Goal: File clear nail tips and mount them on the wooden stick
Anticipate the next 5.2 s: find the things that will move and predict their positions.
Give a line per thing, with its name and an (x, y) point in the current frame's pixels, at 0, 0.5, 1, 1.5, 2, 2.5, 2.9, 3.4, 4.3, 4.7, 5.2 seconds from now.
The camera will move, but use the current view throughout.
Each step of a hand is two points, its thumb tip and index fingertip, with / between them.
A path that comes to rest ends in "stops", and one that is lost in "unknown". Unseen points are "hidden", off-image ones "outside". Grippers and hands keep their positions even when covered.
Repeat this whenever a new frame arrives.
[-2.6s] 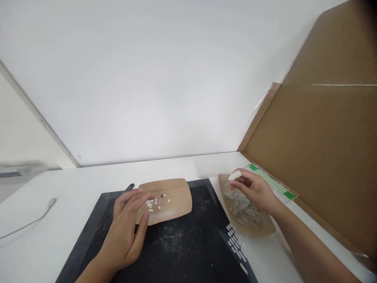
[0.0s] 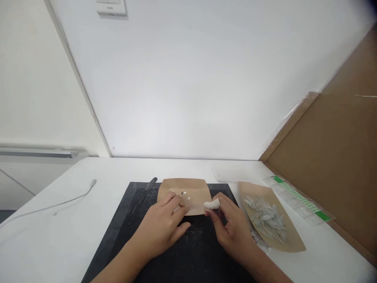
black nail file: (143, 200) (143, 200) (143, 200) (143, 200) (143, 200) (145, 202) (152, 189) (196, 196) (197, 212) (195, 212) (194, 213)
brown paper tray with small white bits: (184, 197) (185, 197) (194, 215) (191, 214) stops
left hand: (188, 222)/(190, 211) (182, 216)/(182, 219) (192, 240)/(191, 237) (183, 212)/(182, 205) (129, 197)/(127, 205) (142, 200)/(141, 192) (148, 185)/(146, 182) (188, 204)/(192, 196) (200, 223)/(206, 223) (199, 217)/(202, 223) (198, 216)/(201, 230)
right hand: (209, 209)/(210, 214) (206, 209)/(207, 217) (212, 199)/(214, 207) (207, 204)/(209, 210) (202, 212)/(202, 212) (204, 212)/(208, 216) (205, 211)/(208, 214) (212, 205)/(219, 214) (208, 208)/(213, 216) (211, 207)/(215, 217) (210, 208)/(214, 219)

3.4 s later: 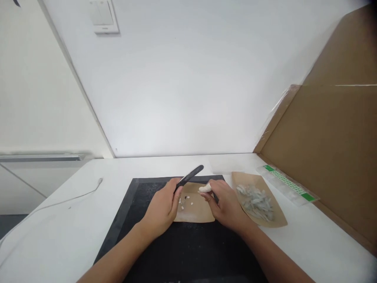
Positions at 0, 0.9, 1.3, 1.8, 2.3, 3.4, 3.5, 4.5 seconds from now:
black nail file: (184, 180) (188, 195) (186, 195) (185, 196) (185, 194) (181, 192) stops
clear nail tip: (199, 193) (196, 194) (197, 195) (197, 195) (196, 192) (193, 186) (189, 194) (192, 189)
left hand: (181, 190)/(185, 184) (192, 206)/(198, 206) (191, 201)/(195, 207) (190, 200)/(195, 213) (189, 198)/(195, 205) (185, 198)/(192, 205) (184, 197)/(192, 204) (183, 198)/(187, 211)
right hand: (203, 191)/(210, 198) (200, 194)/(204, 200) (202, 193)/(205, 200) (201, 194)/(204, 202) (201, 192)/(203, 200) (195, 190)/(199, 198) (194, 191)/(198, 199) (197, 189)/(202, 200)

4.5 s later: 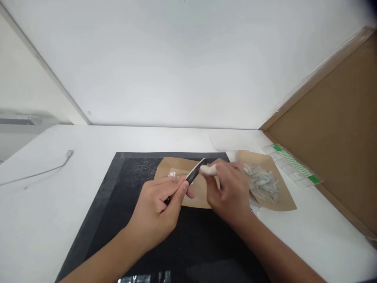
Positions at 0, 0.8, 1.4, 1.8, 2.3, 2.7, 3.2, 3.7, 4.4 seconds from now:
clear nail tip: (199, 171) (190, 180) (195, 170) (198, 169) (194, 170) (195, 169) (192, 171) (188, 176) (187, 177)

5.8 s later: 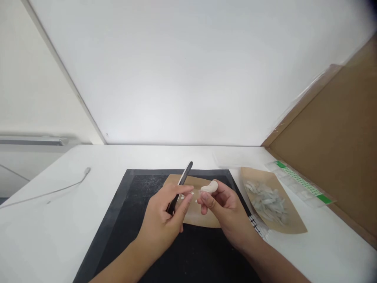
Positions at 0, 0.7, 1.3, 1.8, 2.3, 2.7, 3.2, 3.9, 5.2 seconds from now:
black nail file: (180, 187) (183, 187) (177, 182) (173, 179) (178, 181) (181, 183) (195, 197) (195, 197) (188, 194)
clear nail tip: (199, 194) (196, 199) (199, 195) (199, 194) (199, 199) (199, 199) (199, 196) (201, 195) (190, 197)
left hand: (189, 199)/(193, 190) (192, 202)/(196, 201) (185, 194)/(189, 197) (183, 190)/(185, 191) unknown
right hand: (201, 192)/(204, 198) (196, 198)/(201, 204) (200, 195)/(205, 198) (204, 194)/(208, 200) (201, 199)/(202, 201) (201, 200)/(201, 200) (204, 198)/(206, 203) (209, 197)/(211, 211) (204, 192)/(206, 206)

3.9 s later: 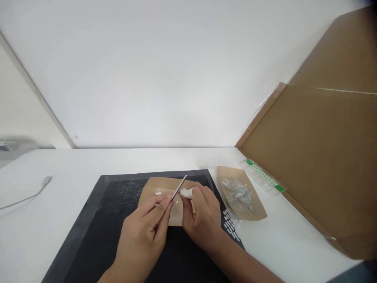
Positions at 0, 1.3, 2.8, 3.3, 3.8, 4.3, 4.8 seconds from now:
black nail file: (173, 197) (166, 195) stops
clear nail tip: (179, 194) (169, 198) (236, 171) hidden hidden hidden hidden
left hand: (168, 207)/(177, 196) (162, 204)/(174, 194) (162, 200)/(167, 191) stops
right hand: (186, 195)/(188, 209) (182, 191)/(183, 204) (237, 171)/(246, 176) (236, 177)/(238, 178) (233, 174)/(239, 185) (229, 187)/(233, 184) (231, 186)/(231, 186)

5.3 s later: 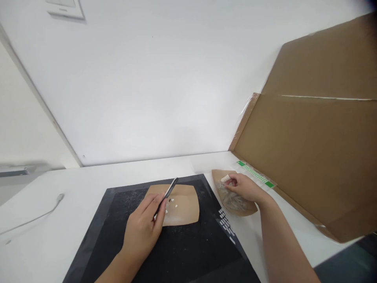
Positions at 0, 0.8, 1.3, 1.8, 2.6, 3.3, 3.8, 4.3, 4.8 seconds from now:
black nail file: (166, 197) (167, 198) (171, 198) (173, 204) (176, 204) (173, 202) (170, 199) (169, 199) (166, 197)
clear nail tip: (224, 185) (205, 183) (183, 202) (181, 205) (180, 201) (179, 199) (177, 193) (177, 189) (173, 192)
left hand: (163, 204)/(167, 196) (164, 204)/(169, 196) (168, 207)/(175, 199) (174, 210)/(180, 204) (178, 209)/(176, 193) (174, 205)/(179, 195) (169, 203)/(176, 195) (170, 202)/(175, 193) (167, 201)/(173, 193)
right hand: (225, 185)/(226, 185) (208, 182)/(212, 187) (185, 204)/(188, 195) (181, 208)/(185, 205) (185, 198)/(186, 202) (183, 197)/(189, 207) (182, 195)/(186, 208) (182, 191)/(184, 203) (181, 193)/(183, 205)

